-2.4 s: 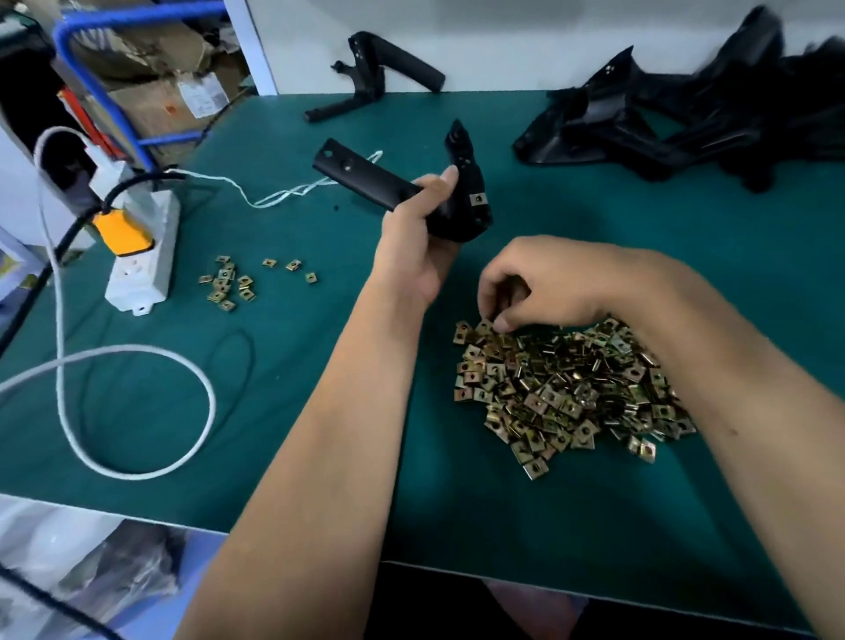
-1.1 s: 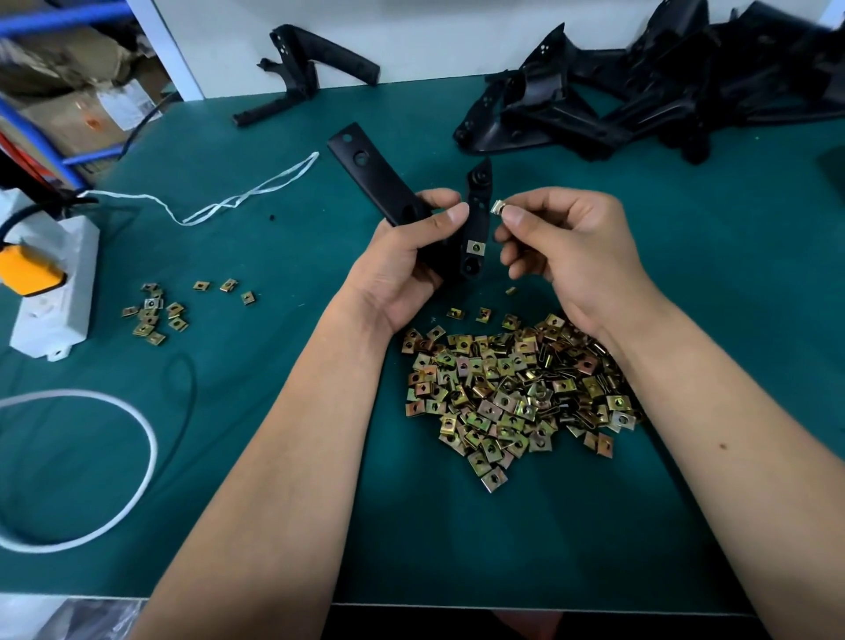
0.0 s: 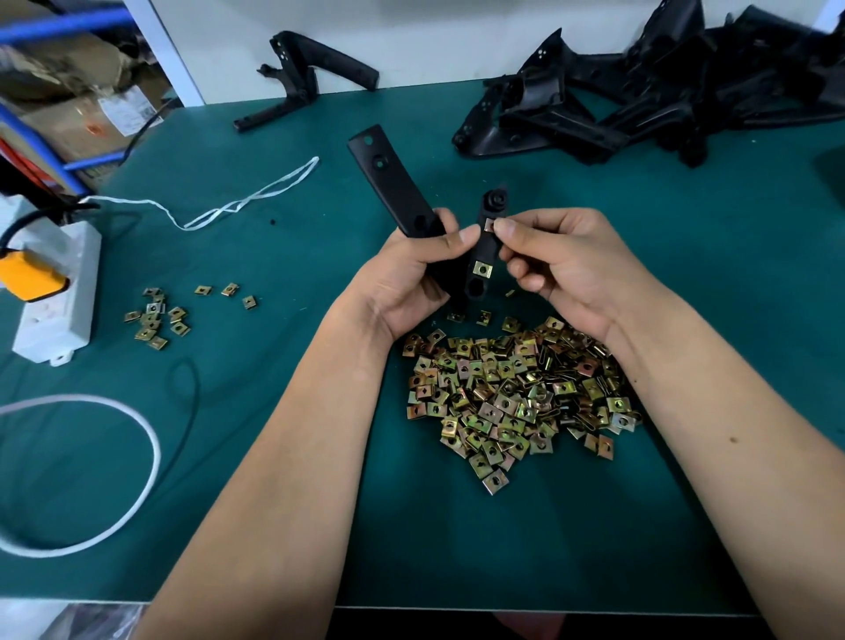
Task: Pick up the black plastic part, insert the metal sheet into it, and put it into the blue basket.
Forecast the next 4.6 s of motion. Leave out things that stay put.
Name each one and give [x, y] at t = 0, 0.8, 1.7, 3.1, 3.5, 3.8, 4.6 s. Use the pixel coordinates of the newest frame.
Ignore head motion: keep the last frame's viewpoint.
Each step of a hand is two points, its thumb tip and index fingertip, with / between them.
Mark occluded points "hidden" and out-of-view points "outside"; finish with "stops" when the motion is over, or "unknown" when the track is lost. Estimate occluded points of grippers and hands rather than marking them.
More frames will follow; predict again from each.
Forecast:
black plastic bracket: [433, 238] [431, 235] [561, 198] outside hidden hidden hidden
left hand: [480, 240]/[448, 244] [474, 233]/[450, 235] [611, 208]/[584, 193] outside [804, 219]/[837, 194] [510, 173]/[500, 155] [456, 119]/[466, 115]
right hand: [497, 232]/[496, 239] [499, 232]/[496, 238] [629, 194]/[616, 205] outside [832, 256]/[812, 267] [566, 206]/[549, 176] [498, 165]/[502, 107]

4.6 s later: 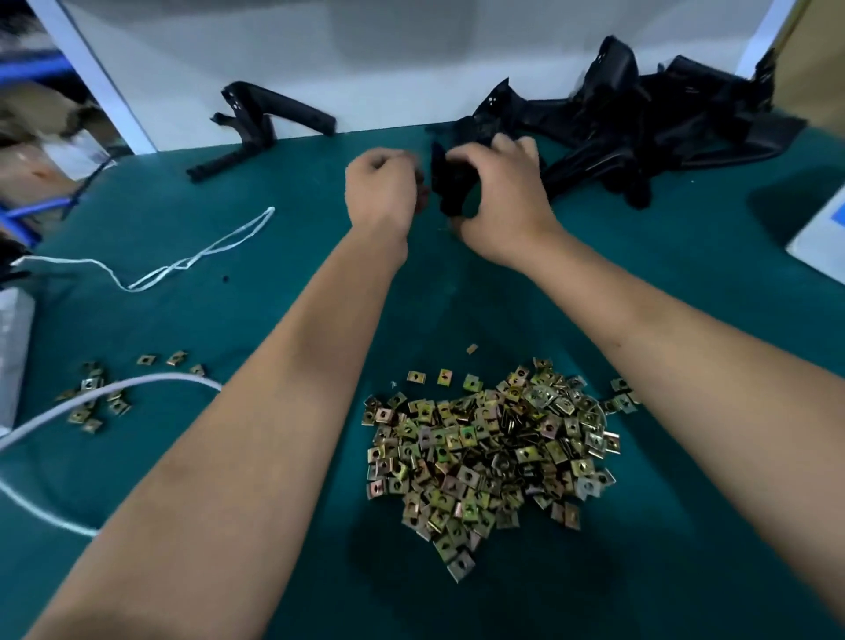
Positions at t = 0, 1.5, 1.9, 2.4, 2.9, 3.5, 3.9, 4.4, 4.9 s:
black plastic bracket: [459, 172] [367, 253] [379, 259] [386, 261] [398, 266] [408, 267] [414, 268] [411, 262] [374, 253]
brass metal clip: hidden hidden hidden [487, 299] [484, 278] [477, 280] [477, 284] [444, 281] [414, 278]
brass metal clip: hidden hidden hidden [472, 308] [463, 344] [463, 344] [463, 344] [463, 344] [466, 334]
left hand: [408, 174]/[416, 172] [366, 231]/[372, 229] [417, 260]/[391, 250] [427, 266]/[410, 247] [441, 278]/[421, 251] [450, 282]/[437, 256] [452, 285]/[441, 262] [466, 285]/[434, 254] [410, 237]/[403, 243]
right hand: [453, 218]/[453, 161] [449, 384]/[462, 377] [464, 363]/[480, 357] [484, 315]/[473, 292] [493, 287]/[481, 274] [485, 274]/[481, 295] [482, 276]/[482, 298] [475, 276]/[478, 316] [459, 321]/[455, 316]

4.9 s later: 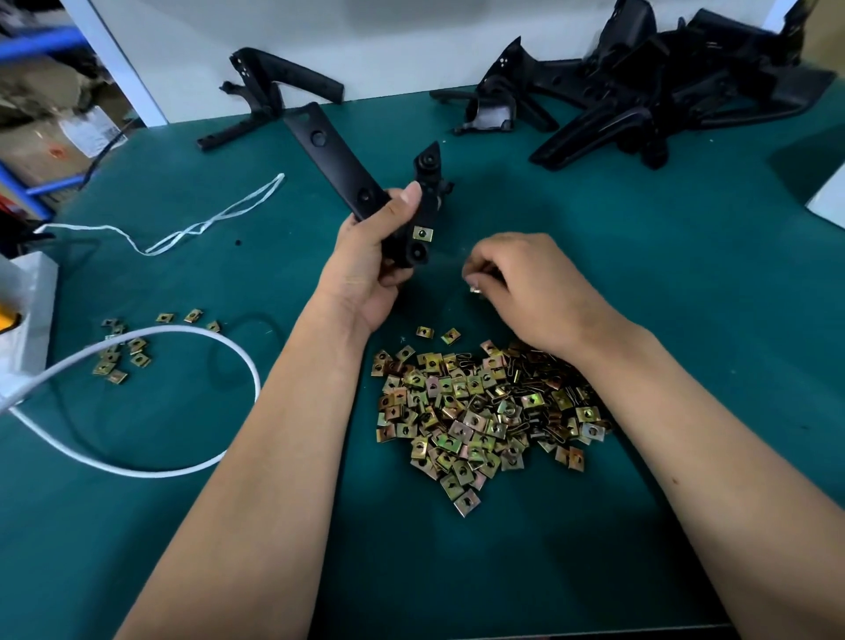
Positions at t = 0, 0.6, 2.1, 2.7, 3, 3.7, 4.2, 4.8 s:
black plastic bracket: [383, 211] [423, 219] [437, 228] [431, 222] [419, 217] outside outside outside
brass metal clip: [422, 234] [461, 252] [478, 269] [477, 255] [459, 251] hidden hidden hidden
brass metal clip: [474, 288] [495, 216] [492, 224] [489, 210] [476, 213] hidden hidden hidden
left hand: [418, 190]/[412, 200] [460, 205]/[450, 215] [485, 226]/[473, 237] [476, 213]/[468, 227] [465, 207]/[448, 219] outside outside outside
right hand: [467, 277]/[463, 273] [501, 224]/[500, 214] [496, 230]/[507, 200] [525, 195]/[515, 199] [531, 193]/[511, 205] outside outside outside

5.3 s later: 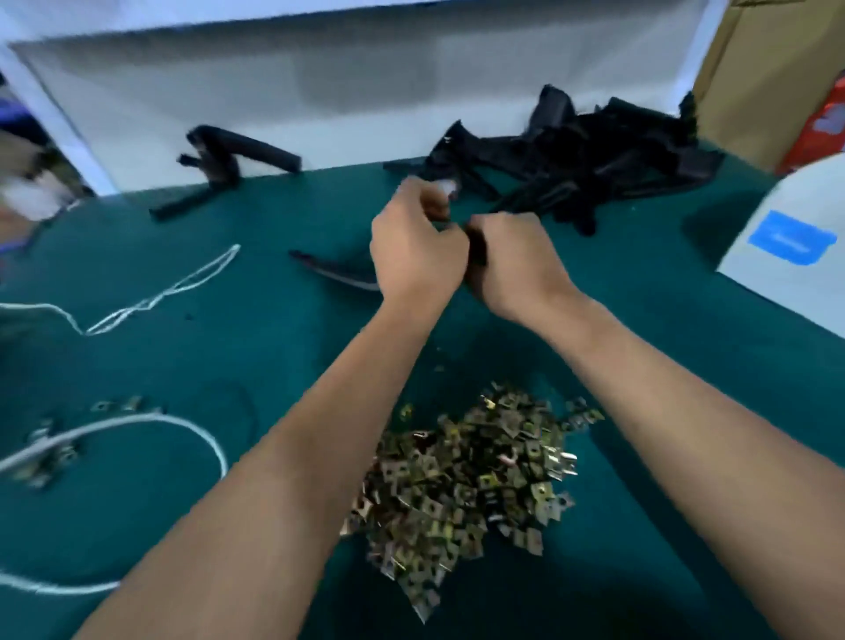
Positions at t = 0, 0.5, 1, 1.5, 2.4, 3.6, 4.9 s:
black plastic bracket: [218, 161] [218, 161] [234, 158] [366, 200] [296, 256] [390, 340] [395, 337]
brass metal clip: hidden hidden hidden hidden [399, 406] [428, 331] [424, 332]
left hand: [438, 232]/[444, 208] [208, 182]/[177, 183] [246, 167]/[230, 155] [369, 220]/[369, 208] [273, 213]/[289, 212] [428, 364]/[391, 318] [435, 354]/[396, 310]
right hand: [469, 262]/[473, 265] [290, 195]/[299, 163] [283, 171]/[282, 165] [412, 226]/[415, 223] [392, 409]/[389, 389] [435, 328]/[432, 326] [432, 324]/[418, 330]

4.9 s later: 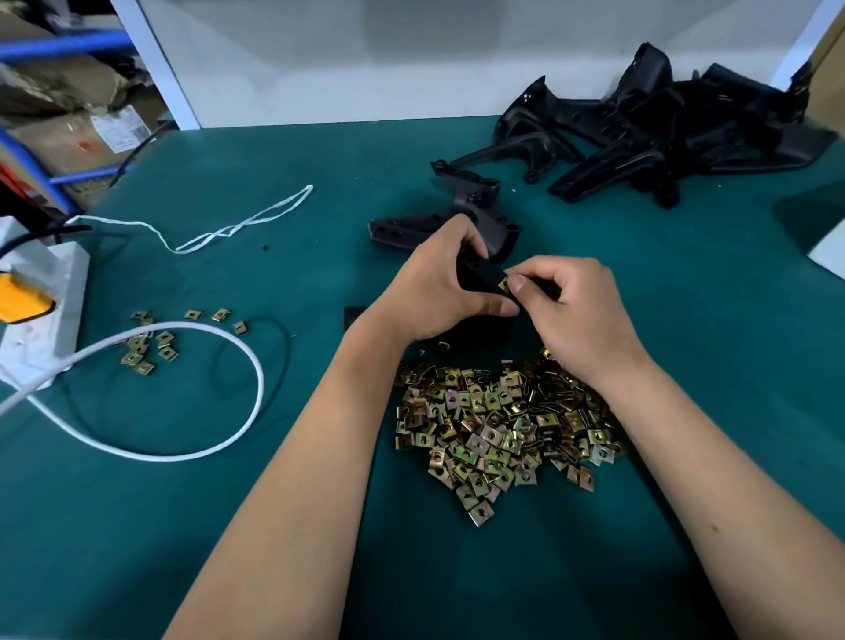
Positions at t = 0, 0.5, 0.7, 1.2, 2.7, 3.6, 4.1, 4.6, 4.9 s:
black plastic bracket: [478, 284] [466, 279] [421, 262] [424, 265] [504, 294] [503, 293] [501, 293] [503, 292] [539, 279]
brass metal clip: [504, 284] [491, 278] [444, 241] [455, 254] [541, 308] [540, 306] hidden hidden hidden
brass metal clip: [444, 346] [444, 346] [444, 346] [475, 299] [521, 271] [511, 275] [510, 270] [505, 277] [537, 265]
left hand: [513, 308]/[478, 260] [500, 298]/[463, 259] [442, 254]/[410, 230] [454, 264]/[417, 229] [543, 325]/[519, 255] [539, 324]/[513, 256] [544, 313]/[512, 260] [542, 318]/[505, 267] [553, 311]/[541, 243]
right hand: [515, 276]/[498, 282] [505, 263]/[487, 294] [475, 295]/[471, 298] [476, 305]/[462, 293] [527, 266]/[525, 261] [511, 266]/[512, 266] [525, 252]/[508, 267] [516, 263]/[515, 286] [527, 277]/[540, 273]

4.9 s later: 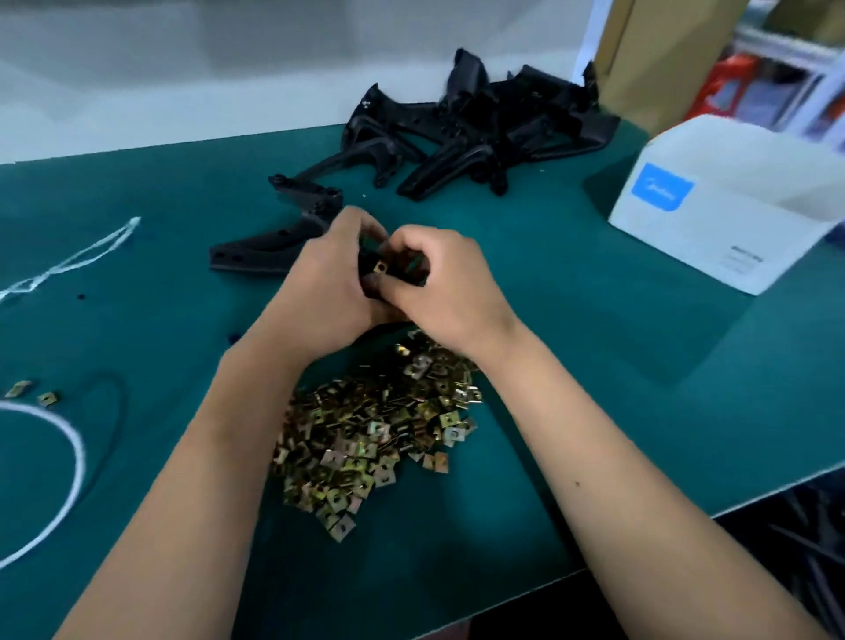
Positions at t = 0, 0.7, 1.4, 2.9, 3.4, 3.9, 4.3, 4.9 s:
black plastic bracket: [383, 280] outside hidden hidden hidden hidden hidden hidden
black plastic bracket: [293, 231] [293, 231] [293, 231] [295, 246] [307, 248] [309, 244] [315, 245] [316, 239]
brass metal clip: hidden hidden hidden [371, 271] [359, 282] [362, 286] stops
left hand: [404, 308]/[381, 244] outside [421, 210]/[425, 190] [348, 299]/[318, 276] [382, 312]/[326, 279] [382, 310]/[327, 280] [384, 311]/[333, 286] [388, 314]/[331, 292]
right hand: [368, 281]/[380, 275] outside [452, 255]/[455, 260] [373, 281]/[374, 270] [365, 282]/[359, 273] [364, 285]/[362, 274] [369, 285]/[371, 275] [367, 287]/[381, 280]

